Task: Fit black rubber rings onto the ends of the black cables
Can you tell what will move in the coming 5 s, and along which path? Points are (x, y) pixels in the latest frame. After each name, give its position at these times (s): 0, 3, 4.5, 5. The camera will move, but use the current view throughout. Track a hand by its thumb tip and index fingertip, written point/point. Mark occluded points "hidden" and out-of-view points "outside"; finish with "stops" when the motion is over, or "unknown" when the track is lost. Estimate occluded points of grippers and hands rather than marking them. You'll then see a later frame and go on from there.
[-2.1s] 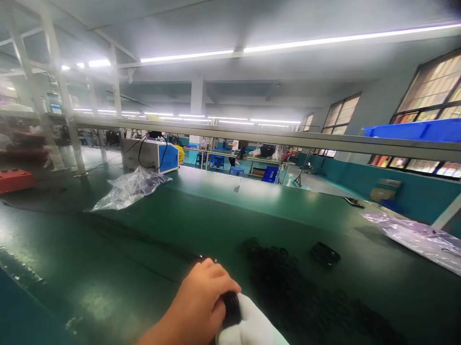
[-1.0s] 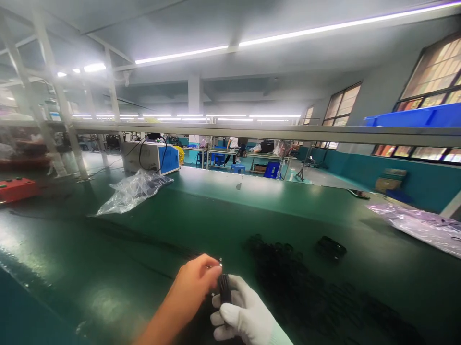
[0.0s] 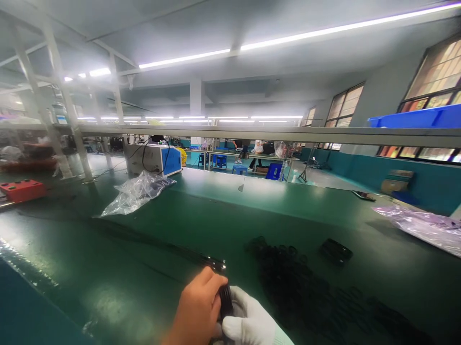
coiled black cable: (225, 303) (362, 270) (354, 265) (371, 272)
right hand: (230, 326)/(218, 300) (368, 274)/(368, 269) (354, 268)/(355, 263) (285, 294)/(281, 291)

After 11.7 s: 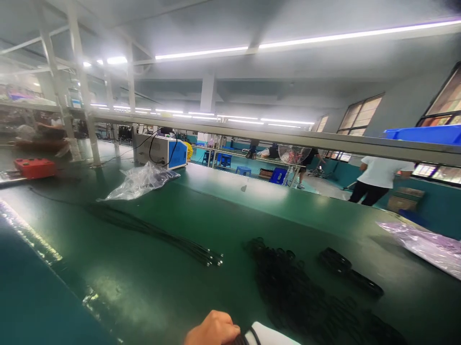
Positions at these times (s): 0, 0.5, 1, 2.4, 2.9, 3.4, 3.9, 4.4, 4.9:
coiled black cable: hidden (242, 333) (237, 322) (284, 285) (302, 282) (280, 281) (262, 285) (261, 295) (239, 305)
black rubber ring: hidden hidden hidden hidden hidden (234, 285) (241, 297) (243, 309) (241, 322)

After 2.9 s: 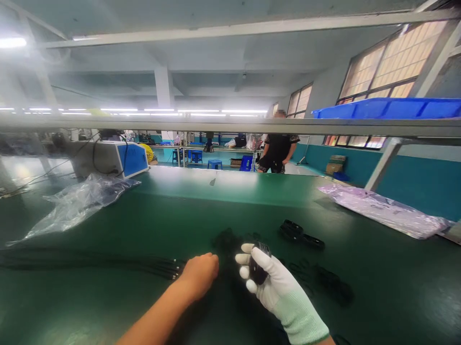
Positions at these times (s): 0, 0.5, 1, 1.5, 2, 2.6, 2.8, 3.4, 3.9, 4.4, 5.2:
coiled black cable: (259, 264) (241, 269) (225, 280) (220, 295) (206, 308) (222, 307) (218, 305) (207, 313) (205, 301) (204, 302) (195, 307)
black rubber ring: hidden (204, 287) (208, 299) (204, 316) (210, 326) (203, 319) hidden hidden hidden (196, 310) hidden
left hand: (212, 272)/(216, 274) (197, 301)/(202, 294) (212, 289)/(206, 302) (189, 332)/(191, 332) outside/(214, 292) (202, 312)/(198, 324) (197, 280)/(202, 275) (195, 295)/(210, 288) (195, 284)/(206, 279) (196, 291)/(205, 276) (197, 301)/(194, 309)
right hand: (253, 247)/(246, 247) (225, 263)/(230, 256) (209, 282)/(213, 276) (209, 325)/(207, 305) (200, 331)/(207, 267) (208, 329)/(206, 300) (216, 341)/(202, 293) (209, 299)/(185, 308) (211, 283)/(192, 298) (210, 268)/(186, 294) (190, 327)/(187, 301)

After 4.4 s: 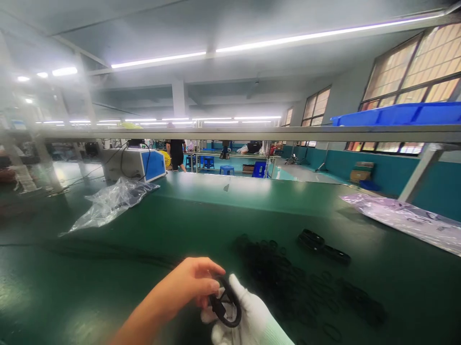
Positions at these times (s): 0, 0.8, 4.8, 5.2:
bunch of straight black cables: (130, 254) (130, 254) (127, 262) (118, 258)
left hand: (219, 288)/(225, 277) (220, 299)/(216, 307) (133, 252)/(132, 249) (105, 257)/(114, 255)
right hand: (230, 270)/(208, 293) (216, 320)/(210, 298) unknown

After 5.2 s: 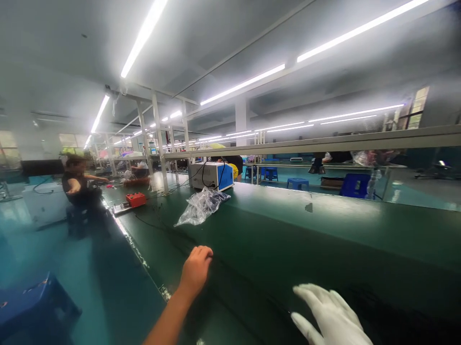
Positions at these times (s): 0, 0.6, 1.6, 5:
bunch of straight black cables: (215, 261) (255, 294) (242, 295) (321, 301)
left hand: (207, 257)/(213, 257) (236, 270)/(248, 265) (264, 312)/(264, 311) outside

